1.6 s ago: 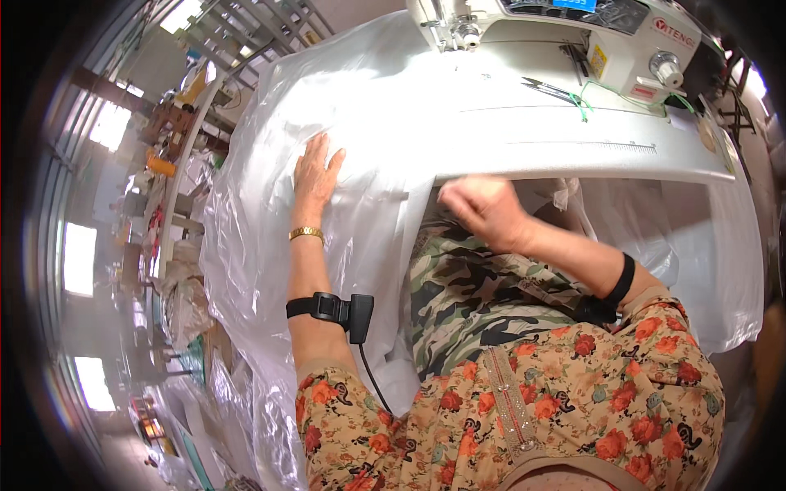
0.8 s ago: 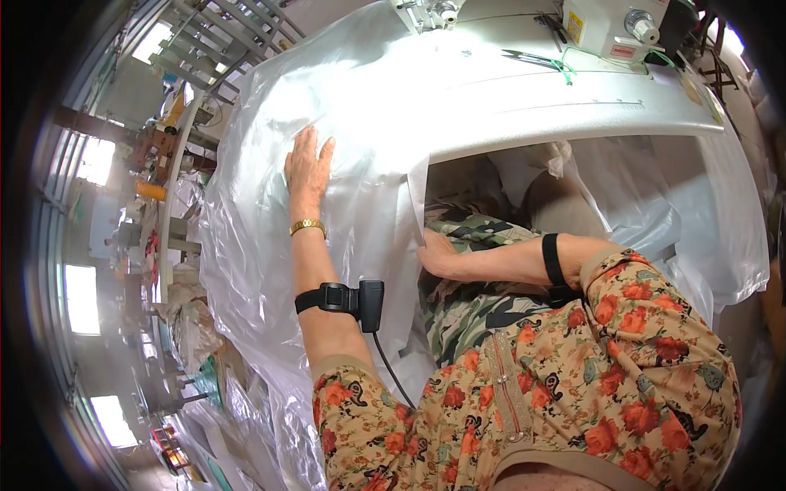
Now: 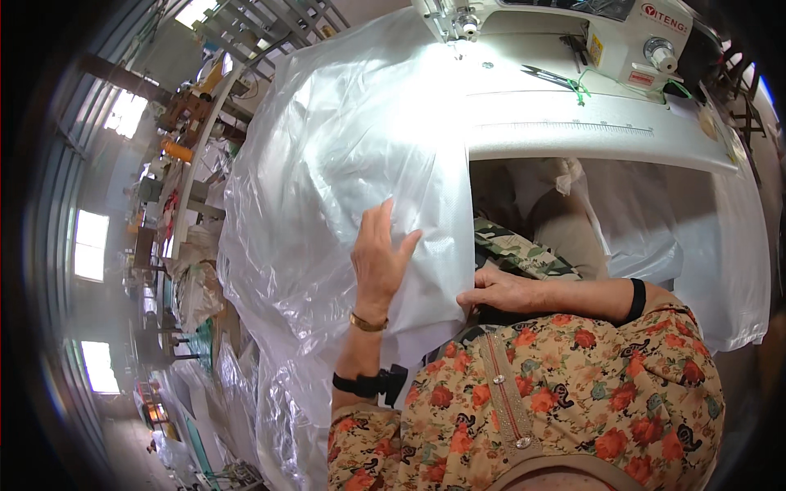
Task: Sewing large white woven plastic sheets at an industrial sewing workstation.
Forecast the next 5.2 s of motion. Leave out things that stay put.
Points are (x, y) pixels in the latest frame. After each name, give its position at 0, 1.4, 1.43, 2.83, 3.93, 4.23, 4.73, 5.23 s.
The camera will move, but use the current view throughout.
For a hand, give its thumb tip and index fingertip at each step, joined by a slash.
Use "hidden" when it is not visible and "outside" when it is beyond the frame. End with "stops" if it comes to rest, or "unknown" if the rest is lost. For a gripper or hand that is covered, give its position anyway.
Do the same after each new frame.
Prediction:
large white sheet with clear plastic layer: (350, 190) (354, 214) (354, 216) (357, 144) (349, 176) (363, 173) (369, 181) (366, 187)
left hand: (413, 232)/(394, 207) (453, 279)/(451, 280) (451, 279)/(449, 281) (456, 199)/(460, 189) (353, 136)/(336, 125) (364, 129)/(345, 118) (360, 138)/(350, 126) (390, 242)/(381, 238)
right hand: (458, 301)/(459, 311) (464, 311)/(467, 304) (465, 309)/(468, 303) (448, 117)/(460, 94) (466, 171)/(483, 171) (432, 227)/(441, 233) (459, 277)/(451, 287) (462, 271)/(465, 285)

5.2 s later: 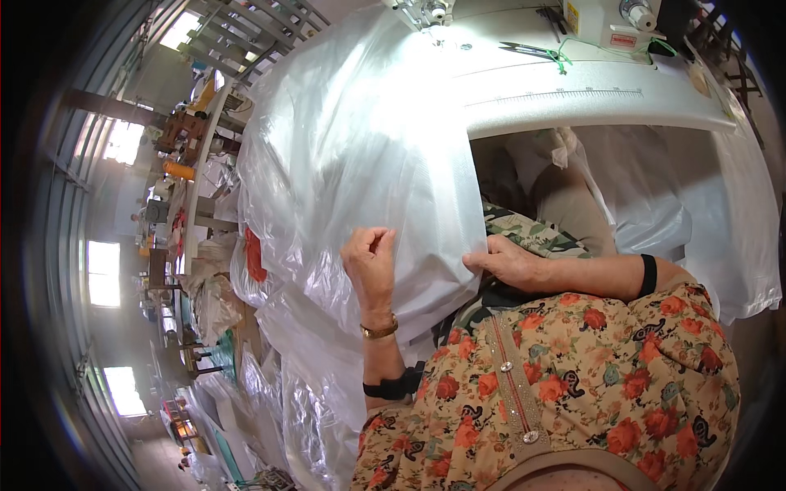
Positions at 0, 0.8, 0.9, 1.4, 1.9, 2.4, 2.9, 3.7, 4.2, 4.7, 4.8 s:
large white sheet with clear plastic layer: (362, 184) (359, 188) (360, 189) (358, 191) (359, 191) (362, 189) (362, 192) (363, 217) (363, 218) (363, 203) (364, 199)
left hand: (393, 237)/(384, 234) (432, 254)/(420, 246) (439, 256)/(425, 244) (433, 262)/(419, 248) (455, 266)/(458, 259) (452, 266)/(448, 262) (438, 273)/(439, 274) (464, 297)/(461, 289) (437, 270)/(436, 271) (343, 244)/(343, 250) (394, 255)/(394, 258)
right hand: (467, 260)/(473, 274) (465, 261)/(469, 275) (465, 261)/(468, 275) (463, 263)/(463, 272) (458, 268)/(456, 277) (458, 272)/(455, 280) (462, 266)/(457, 273) (455, 262)/(448, 270) (457, 264)/(450, 272) (463, 257)/(455, 265) (465, 258)/(457, 265)

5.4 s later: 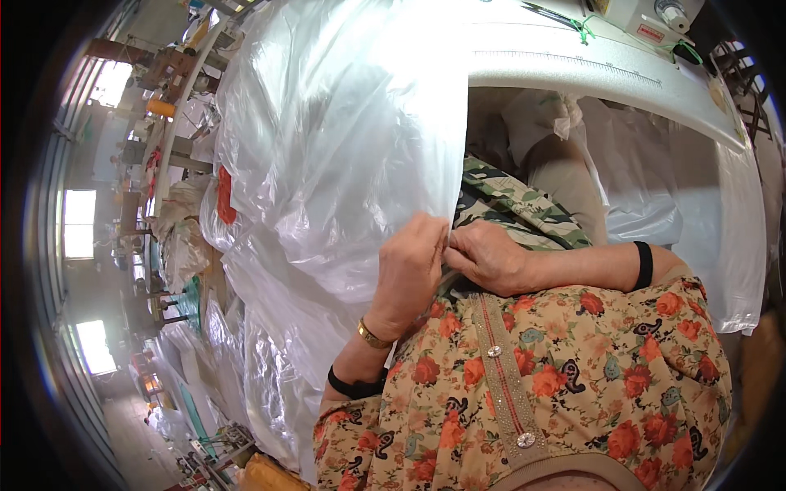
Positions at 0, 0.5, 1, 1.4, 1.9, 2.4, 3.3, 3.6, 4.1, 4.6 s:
large white sheet with clear plastic layer: (341, 147) (325, 155) (333, 164) (332, 146) (327, 106) (323, 94) (303, 89) (291, 98) (296, 109) (293, 88)
black thread snips with green string: (551, 15) (551, 15) (551, 15) (551, 15) (551, 15) (551, 15) (551, 15) (551, 15) (553, 18) (472, 6)
left hand: (451, 230)/(440, 228) (429, 234)/(423, 236) (444, 253)/(443, 238) (438, 255)/(437, 219) (474, 249)/(474, 248) (465, 170)/(460, 171) (447, 47)/(444, 54) (440, 27)/(441, 34) (408, 14)/(410, 21) (393, 34)/(392, 27)
right hand: (447, 252)/(452, 253) (473, 127)/(456, 120) (459, 42)/(456, 40) (459, 37)/(453, 30) (460, 32)/(473, 21) (451, 35)/(468, 23) (454, 24)/(461, 22) (513, 27)/(521, 9) (553, 33)/(567, 27) (475, 15)/(486, 16)

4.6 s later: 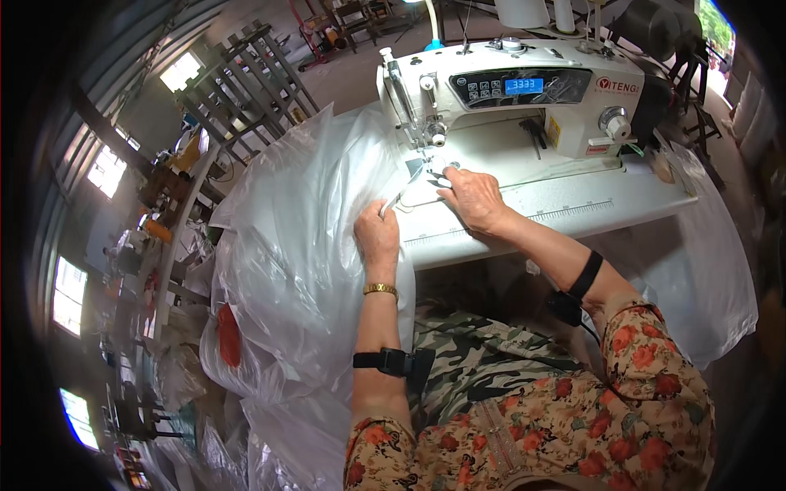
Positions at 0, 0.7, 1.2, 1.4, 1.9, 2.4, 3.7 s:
large white sheet with clear plastic layer: (307, 258) (305, 293) (340, 317) (346, 320) (343, 302) (257, 270) hidden
black thread snips with green string: (443, 182) (479, 167) (506, 157) stops
large white woven sheet: hidden (326, 456) (326, 456) (326, 456) (328, 461) outside (291, 435)
left hand: (384, 210)/(382, 201) (405, 201)/(402, 205) (383, 399)/(344, 392) (393, 427)/(351, 434) (391, 465)/(389, 464) (487, 460)/(499, 450) (145, 301)/(133, 302)
right hand: (446, 186)/(454, 185) (483, 170)/(479, 148) (404, 203)/(399, 186) (404, 200)/(401, 182) (396, 192)/(403, 165) (334, 282)/(313, 250) (289, 350)/(314, 360)

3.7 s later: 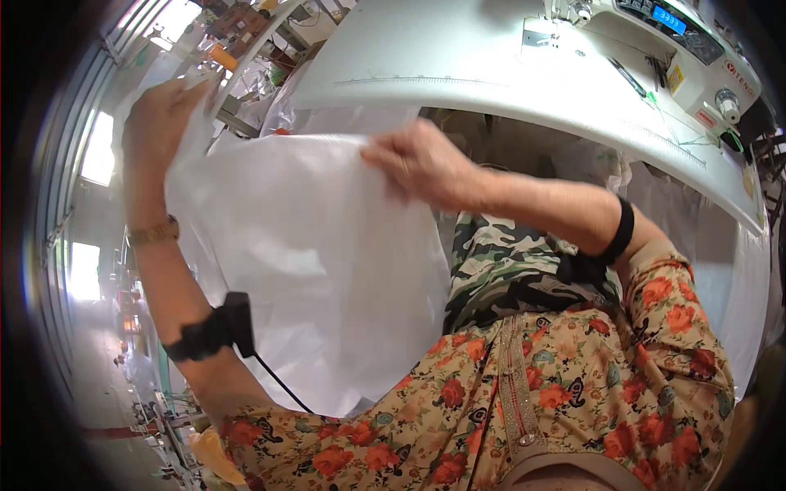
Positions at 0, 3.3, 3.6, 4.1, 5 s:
large white woven sheet: (319, 258) (337, 170) (368, 165) (518, 149) (530, 131)
smaller white woven sheet: hidden hidden (693, 335) (693, 335) (690, 256)
left hand: (203, 91)/(186, 97) (213, 22)/(211, 19) (229, 27)/(225, 6) (547, 231)/(552, 213) (552, 228)/(549, 221)
right hand: (363, 152)/(382, 175) (484, 156)/(476, 149) (512, 194)/(505, 189) (594, 231)/(585, 235) (717, 248)/(714, 226)

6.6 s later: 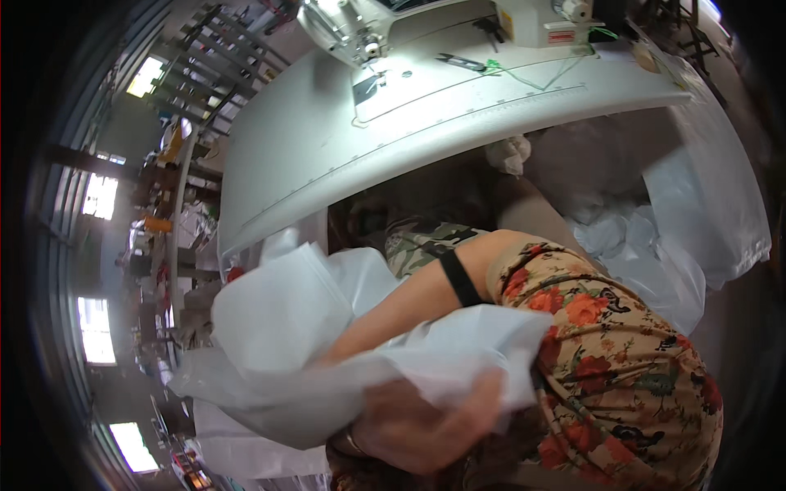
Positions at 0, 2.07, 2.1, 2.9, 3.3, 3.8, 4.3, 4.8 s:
large white woven sheet: (252, 436) (253, 197) (254, 195) (248, 188) (244, 208) (223, 212) (234, 201) (245, 197)
smaller white woven sheet: (338, 356) (316, 328) (316, 325) (333, 315) (264, 346) (286, 349) (248, 361) (356, 285)
left hand: (466, 391)/(473, 371) (389, 157)/(372, 155) (385, 156)/(369, 157) (369, 150)/(354, 159) (373, 159)/(355, 158) (325, 190)/(316, 180) (425, 153)/(374, 153) (377, 126)/(366, 146)
right hand: (345, 368)/(326, 361) (364, 142)/(358, 143) (370, 147)/(362, 146) (389, 139)/(382, 156) (411, 131)/(416, 146) (446, 92)/(448, 111) (431, 127)/(417, 116) (387, 160)/(388, 184)

